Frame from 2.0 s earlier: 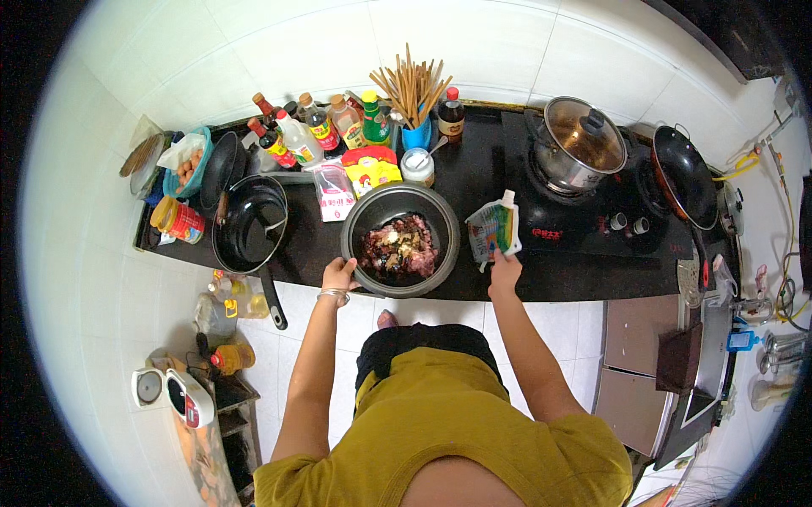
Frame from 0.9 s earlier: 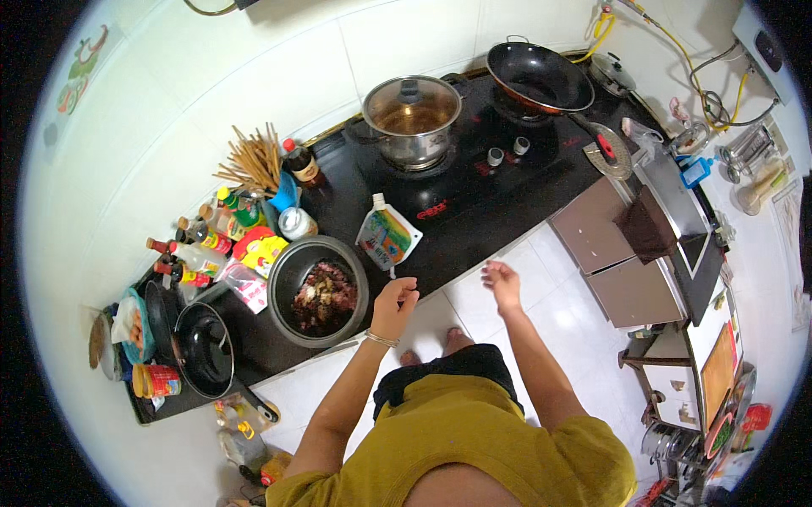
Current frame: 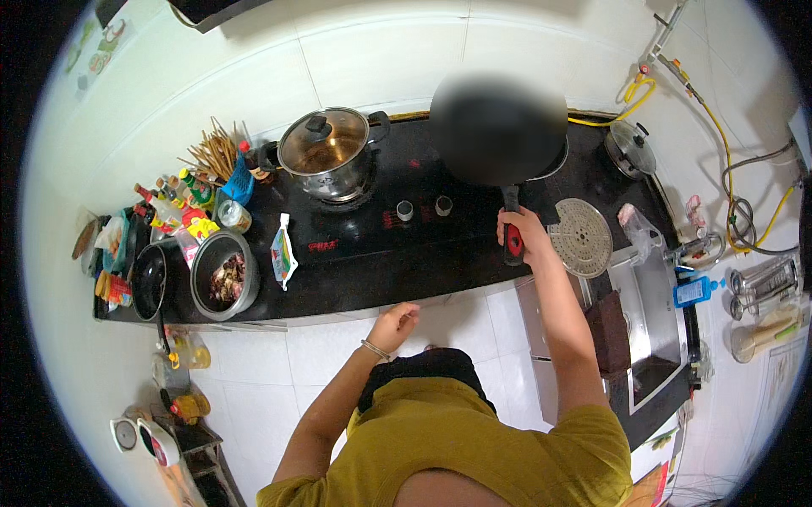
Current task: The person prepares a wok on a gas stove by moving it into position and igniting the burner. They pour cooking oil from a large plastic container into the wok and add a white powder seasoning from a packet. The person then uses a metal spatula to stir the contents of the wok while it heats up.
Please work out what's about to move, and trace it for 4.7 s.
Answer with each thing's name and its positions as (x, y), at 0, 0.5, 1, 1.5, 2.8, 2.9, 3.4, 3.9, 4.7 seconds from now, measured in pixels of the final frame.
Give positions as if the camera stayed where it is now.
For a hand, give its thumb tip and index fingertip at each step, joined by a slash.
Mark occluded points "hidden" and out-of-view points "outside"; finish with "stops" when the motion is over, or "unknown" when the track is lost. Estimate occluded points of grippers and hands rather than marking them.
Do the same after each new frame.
black wok with red-and-black handle: (502, 133) (492, 128) (491, 124) (487, 144) (600, 188) (598, 189) (597, 195) (600, 199) (603, 208)
steel pot with glass lid: (327, 152) (327, 152) (330, 153) (332, 153) (488, 123) stops
left hand: (415, 320)/(416, 309) (376, 283)/(372, 275) (269, 156)/(273, 164) (281, 162)/(288, 163) (456, 131)/(454, 131) (458, 137)/(456, 139) (473, 168)/(468, 148) (478, 171)/(472, 154) (468, 176)/(465, 177)
right hand: (502, 214)/(503, 216) (516, 205)/(513, 206) (518, 218)/(512, 213) (500, 246)/(493, 239) (594, 299)/(591, 293) (595, 298)/(591, 293) (593, 299)/(589, 293) (594, 303)/(590, 296) (594, 318)/(591, 311)

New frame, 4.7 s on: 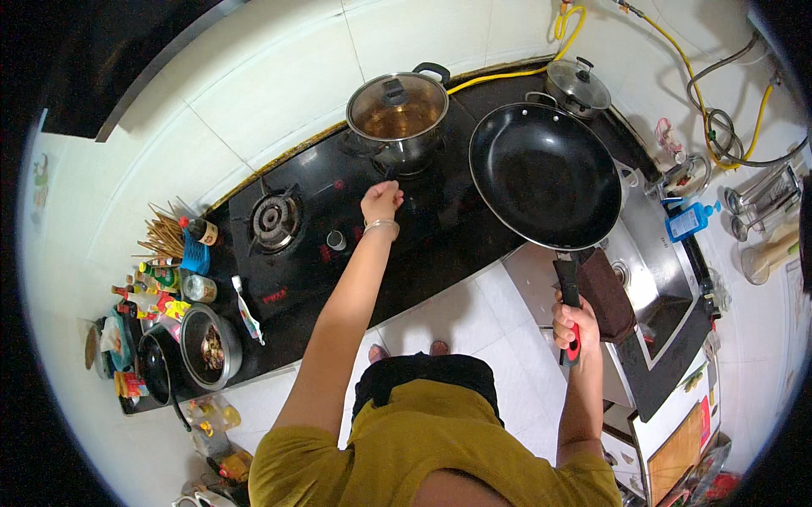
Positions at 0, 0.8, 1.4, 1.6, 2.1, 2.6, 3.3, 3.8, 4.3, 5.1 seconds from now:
black wok with red-and-black handle: (546, 176) (539, 174) (538, 174) (538, 174) (541, 175) (441, 132) (244, 204) (320, 158) (648, 173) (680, 181)
left hand: (392, 181)/(390, 183) (398, 167)/(396, 169) (401, 166)/(387, 170) (396, 165)/(387, 171) (401, 168)/(397, 171) (345, 278)/(344, 281) (297, 355)/(296, 356) (329, 349)/(324, 353) (487, 347)/(482, 346) (663, 277)/(662, 284)
right hand: (566, 307)/(562, 297) (564, 310)/(560, 301) (563, 314)/(560, 304) (563, 315)/(560, 305) (563, 315)/(560, 306) (531, 327)/(518, 306) (289, 350)/(287, 338) (351, 392)/(354, 380) (638, 334)/(625, 354) (687, 316)/(667, 319)

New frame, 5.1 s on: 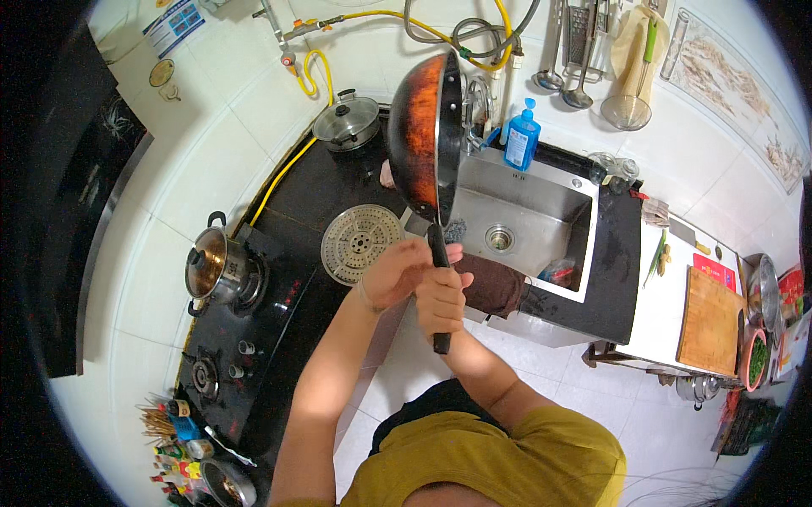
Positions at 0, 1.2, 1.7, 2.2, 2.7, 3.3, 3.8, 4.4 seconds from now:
black wok with red-and-black handle: (426, 137) (163, 390) (173, 380) (174, 376) stops
left hand: (426, 255)/(435, 261) (204, 420)/(208, 424) (202, 408)/(206, 411) (200, 413)/(202, 416) (250, 444)/(252, 441) (272, 452)/(272, 455) stops
right hand: (473, 275)/(457, 292) (221, 439)/(228, 436) (208, 424)/(217, 425) (237, 385)/(251, 376) (248, 368)/(246, 356) (243, 366)/(242, 358) (240, 367)/(240, 367) (239, 368)/(239, 370)

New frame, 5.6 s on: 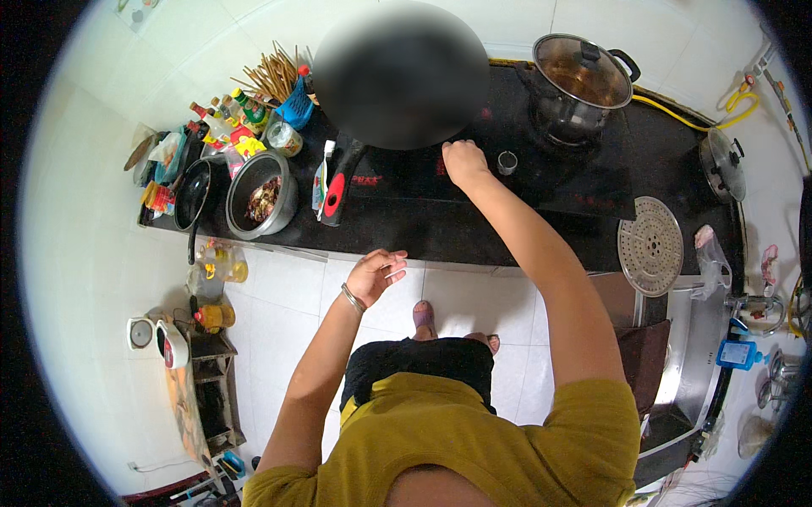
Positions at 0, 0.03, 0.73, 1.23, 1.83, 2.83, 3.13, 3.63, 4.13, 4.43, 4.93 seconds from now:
left hand: (393, 257)/(387, 260) (393, 256)/(388, 259) (407, 248)/(405, 252) (409, 251)/(408, 255) (379, 255)/(375, 257) (568, 350)/(568, 350) (641, 415)/(637, 418) (646, 438)/(641, 436) (653, 412)/(650, 406) (657, 405)/(653, 400) (655, 391)/(653, 387)
right hand: (454, 158)/(454, 151) (454, 158)/(453, 151) (451, 156)/(448, 153) (452, 158)/(449, 153) (374, 198)/(369, 175) (581, 346)/(582, 340) (641, 425)/(646, 419) (647, 455)/(649, 453) (637, 434)/(636, 433) (635, 435)/(636, 434) (651, 417)/(667, 408)

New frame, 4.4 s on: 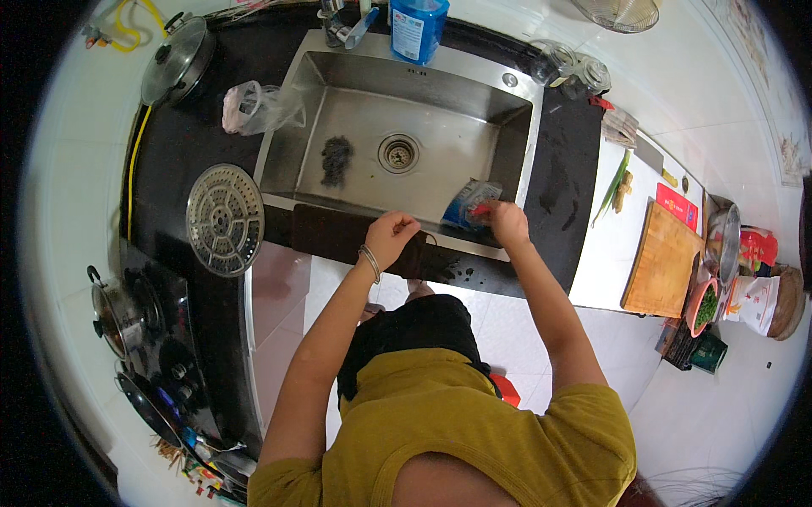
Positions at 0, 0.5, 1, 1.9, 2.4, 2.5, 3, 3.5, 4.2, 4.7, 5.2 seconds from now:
left hand: (417, 226)/(412, 225) (367, 262)/(366, 259) (295, 409)/(295, 406) (283, 469)/(284, 467) (264, 477)/(269, 472) (263, 476)/(267, 473) (265, 476)/(269, 478) (270, 483)/(273, 480) (339, 506)/(339, 503) outside outside
right hand: (489, 216)/(489, 212) (441, 227)/(435, 200) (305, 366)/(296, 358) (234, 438)/(237, 423) (235, 432)/(239, 426) (232, 433)/(235, 428) (218, 438)/(225, 434) (234, 439)/(218, 436) outside outside (333, 490)/(329, 487)

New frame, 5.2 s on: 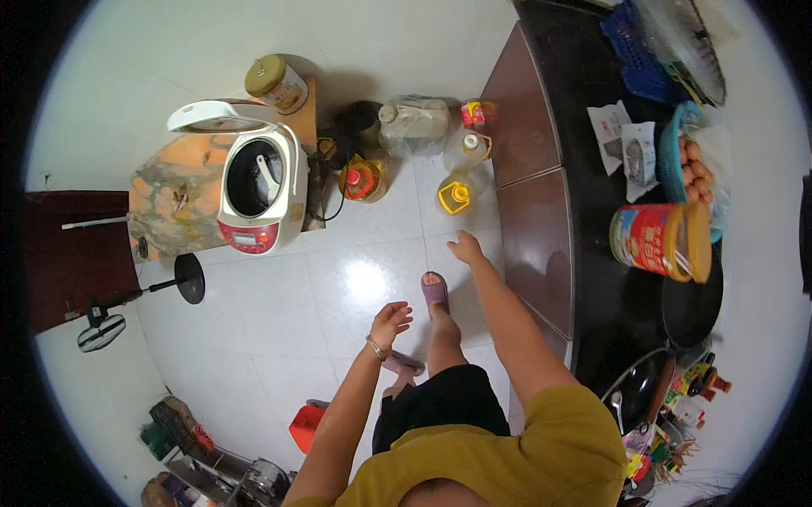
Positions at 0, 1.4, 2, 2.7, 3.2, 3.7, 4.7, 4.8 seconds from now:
large clear oil jug with yellow cap and handle: (455, 195) (365, 338) outside outside outside outside outside outside
left hand: (405, 310)/(406, 306) (352, 409)/(355, 403) (331, 491)/(332, 473) outside outside outside outside outside
right hand: (447, 245)/(456, 233) (343, 400)/(354, 386) outside outside outside outside outside outside

